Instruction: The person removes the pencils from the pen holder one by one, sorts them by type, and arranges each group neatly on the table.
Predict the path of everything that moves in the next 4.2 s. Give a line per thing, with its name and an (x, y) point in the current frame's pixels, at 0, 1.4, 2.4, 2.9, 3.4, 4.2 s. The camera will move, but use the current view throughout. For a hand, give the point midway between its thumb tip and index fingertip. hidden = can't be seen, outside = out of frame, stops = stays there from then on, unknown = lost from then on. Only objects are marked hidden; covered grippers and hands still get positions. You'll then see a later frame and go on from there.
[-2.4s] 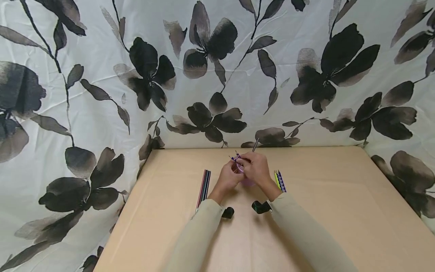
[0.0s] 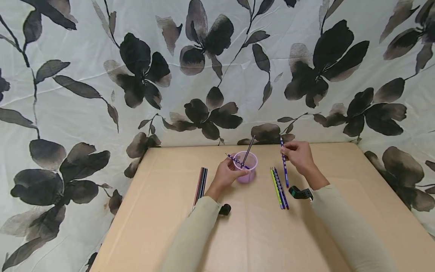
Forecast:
blue polka-dot pencil: (284, 162) (282, 176) (281, 181) (278, 182) (276, 184) (273, 182)
right hand: (281, 148) (280, 168) (279, 173) stops

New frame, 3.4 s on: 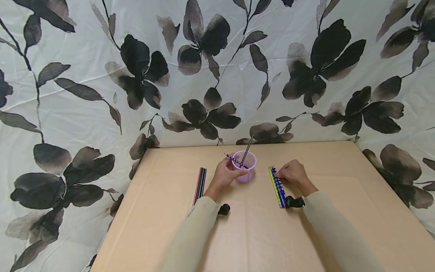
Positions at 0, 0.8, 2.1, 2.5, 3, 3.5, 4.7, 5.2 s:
blue polka-dot pencil: (280, 187) (280, 186) (275, 176) stops
dark striped pencil with eraser: (247, 150) (247, 150) (247, 150) (247, 150) (247, 150) (247, 150) (249, 139) (244, 136)
left hand: (242, 163) (241, 162) (242, 164) (240, 158) (240, 160) (236, 157) (250, 136) (244, 121)
right hand: (277, 177) (276, 174) (252, 167) (243, 161) (245, 162) (243, 168) (241, 161) (242, 163)

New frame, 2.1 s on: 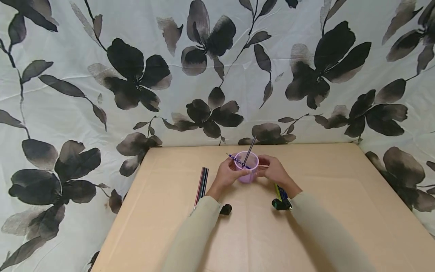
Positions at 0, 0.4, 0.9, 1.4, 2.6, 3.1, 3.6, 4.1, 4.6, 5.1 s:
dark striped pencil with eraser: (249, 151) (249, 151) (249, 151) (249, 151) (251, 139) (247, 136) (223, 133) (205, 144) (202, 159) (203, 167)
left hand: (244, 164) (242, 158) (242, 160) (238, 156) (252, 136) (247, 121) (222, 115) (204, 126) (203, 142) (206, 151)
right hand: (254, 167) (245, 161) (247, 162) (245, 168) (243, 161) (244, 163) (241, 166) (241, 165) stops

